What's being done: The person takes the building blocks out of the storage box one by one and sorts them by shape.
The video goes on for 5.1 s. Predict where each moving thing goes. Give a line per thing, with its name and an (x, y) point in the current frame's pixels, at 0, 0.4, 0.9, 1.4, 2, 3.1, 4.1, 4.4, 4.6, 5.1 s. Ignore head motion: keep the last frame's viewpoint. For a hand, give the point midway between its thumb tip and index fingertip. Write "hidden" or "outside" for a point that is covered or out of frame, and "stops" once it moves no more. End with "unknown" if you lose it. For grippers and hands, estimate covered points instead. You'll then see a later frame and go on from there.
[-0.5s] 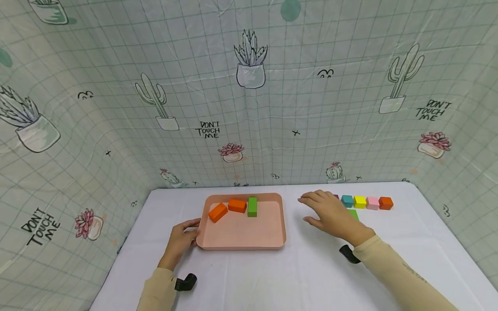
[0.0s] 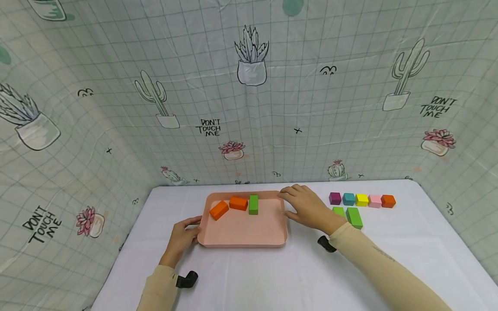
green rectangular block: (254, 205) (254, 205) (254, 205) (254, 205) (253, 206) (258, 215) (285, 206) (297, 204) (307, 202) (339, 200)
right hand: (282, 203) (270, 203) (263, 206) (257, 205) (256, 208) (259, 213) (285, 205) (298, 203) (308, 201) (339, 201)

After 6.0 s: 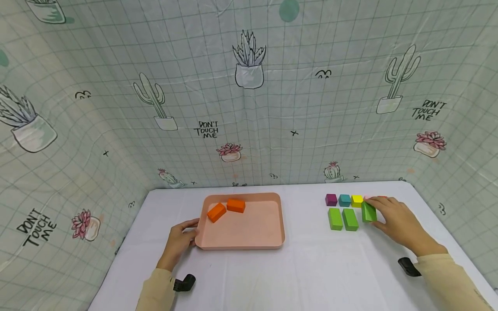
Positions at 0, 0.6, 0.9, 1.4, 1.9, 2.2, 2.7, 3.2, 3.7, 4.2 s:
right hand: (367, 211) (362, 219) (361, 219) (352, 208) (314, 198) (295, 195) (269, 195) (250, 198) (240, 201) (237, 202)

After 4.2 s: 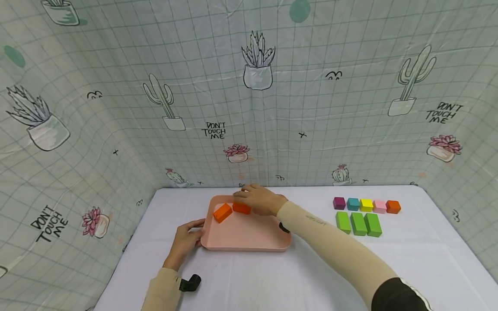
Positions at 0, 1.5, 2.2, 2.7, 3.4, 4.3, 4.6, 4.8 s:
orange rectangular block: (242, 207) (246, 210) (258, 207) (280, 196) (321, 199) (379, 210) (392, 212) (397, 219)
right hand: (243, 203) (246, 206) (259, 204) (281, 195) (322, 198) (376, 210) (390, 212) (393, 217)

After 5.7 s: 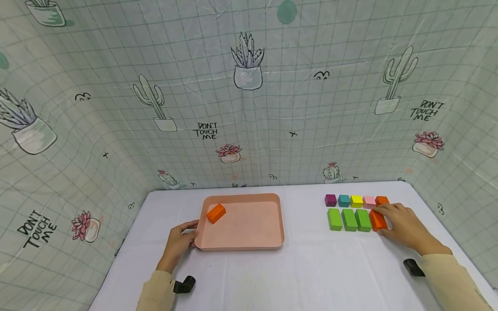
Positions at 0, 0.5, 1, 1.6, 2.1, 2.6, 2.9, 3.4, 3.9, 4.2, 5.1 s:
right hand: (374, 220) (375, 216) (354, 200) (317, 197) (290, 198) (266, 202) (257, 203) (243, 205) (231, 204) (225, 206) (224, 211)

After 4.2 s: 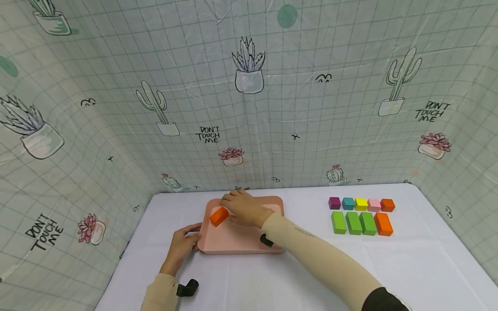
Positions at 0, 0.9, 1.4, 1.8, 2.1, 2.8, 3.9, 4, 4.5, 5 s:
orange rectangular block: (219, 216) (219, 217) (218, 214) (216, 214) (217, 214) (217, 217) (234, 215) (238, 212) (259, 204) (290, 198)
right hand: (227, 209) (227, 213) (229, 216) (224, 213) (221, 215) (219, 212) (235, 212) (238, 210) (259, 203) (289, 198)

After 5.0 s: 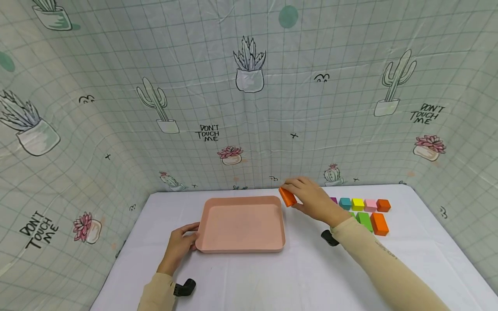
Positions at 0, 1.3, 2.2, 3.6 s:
orange rectangular block: (288, 197) (389, 210) (394, 222) (394, 223)
right hand: (287, 197) (388, 212) (390, 222) (391, 223)

